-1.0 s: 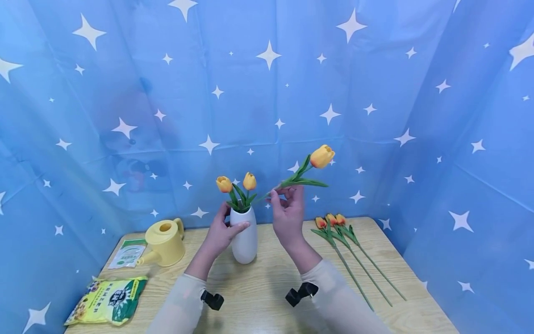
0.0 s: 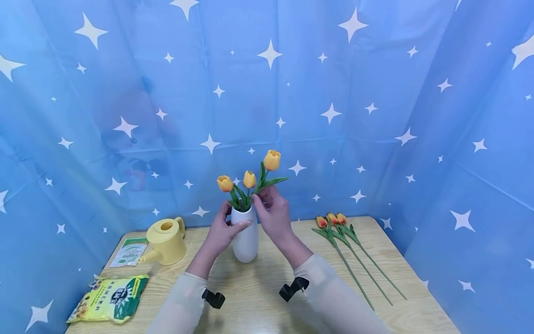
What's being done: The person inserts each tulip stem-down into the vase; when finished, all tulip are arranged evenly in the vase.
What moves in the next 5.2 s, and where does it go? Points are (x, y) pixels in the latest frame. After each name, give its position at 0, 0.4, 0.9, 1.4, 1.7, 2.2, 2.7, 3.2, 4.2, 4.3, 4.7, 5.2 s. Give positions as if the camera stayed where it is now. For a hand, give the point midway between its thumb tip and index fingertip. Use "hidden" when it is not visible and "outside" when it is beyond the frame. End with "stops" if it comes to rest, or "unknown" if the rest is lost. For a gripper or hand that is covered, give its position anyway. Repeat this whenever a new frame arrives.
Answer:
yellow-orange tulip: (262, 185) (252, 189) (239, 195) stops
right hand: (260, 194) (254, 196) (250, 197) (248, 200) (248, 200) (250, 201) (262, 206) (287, 217) (330, 238) (335, 240) (344, 248) (345, 252)

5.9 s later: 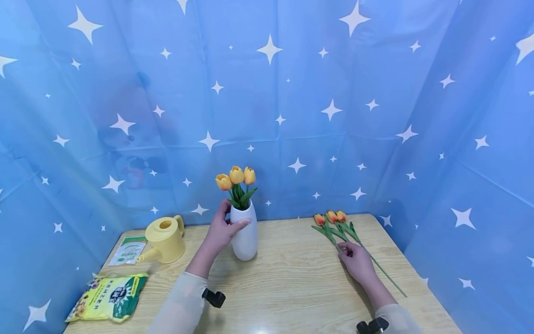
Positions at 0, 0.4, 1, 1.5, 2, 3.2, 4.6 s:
yellow-orange tulip: (332, 240) (325, 240) (313, 224) (318, 212) (328, 212) (331, 184) (312, 164)
right hand: (345, 250) (342, 250) (328, 238) (324, 234) (319, 231) (313, 196) (293, 175)

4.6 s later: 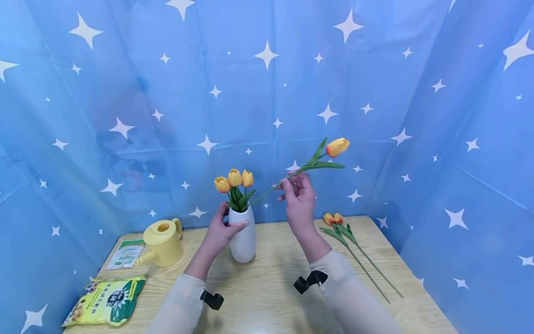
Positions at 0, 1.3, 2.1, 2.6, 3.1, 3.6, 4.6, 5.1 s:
yellow-orange tulip: (309, 166) (265, 174) (261, 178) (255, 184) (253, 184) (249, 192) (247, 198) (247, 198)
right hand: (291, 177) (258, 189) (257, 186) (259, 190) (260, 188) (257, 188) (254, 199) (260, 200)

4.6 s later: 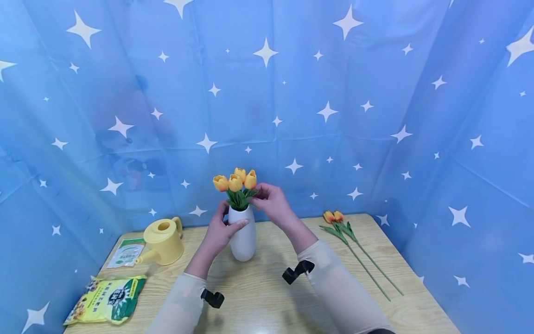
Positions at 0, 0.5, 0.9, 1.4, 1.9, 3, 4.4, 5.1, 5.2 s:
yellow-orange tulip: (343, 238) (343, 238) (343, 238) (343, 238) (343, 238) (343, 238) (330, 238) (334, 225) (335, 224)
right hand: (254, 197) (260, 198) (264, 200) (292, 218) (338, 233) (354, 244) (345, 248) (341, 239) (341, 238)

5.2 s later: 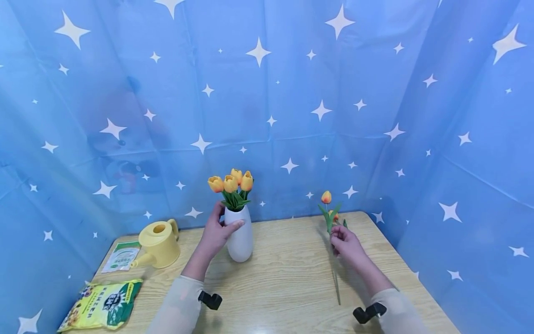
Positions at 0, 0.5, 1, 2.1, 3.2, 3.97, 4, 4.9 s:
yellow-orange tulip: (329, 223) (327, 219) (328, 215) (325, 200) (329, 180) (310, 170) (308, 169) (272, 171)
right hand: (337, 236) (331, 232) (326, 228) (320, 208) (319, 180) (299, 173) (298, 173) (268, 180)

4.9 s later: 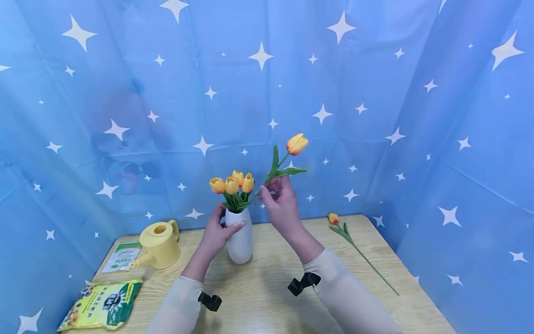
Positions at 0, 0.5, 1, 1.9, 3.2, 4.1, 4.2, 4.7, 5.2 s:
yellow-orange tulip: (274, 173) (268, 182) (269, 181) (260, 187) (249, 197) (241, 203) stops
right hand: (269, 183) (262, 192) (265, 191) (261, 193) (253, 202) (247, 207) (246, 207) (247, 205) (254, 207)

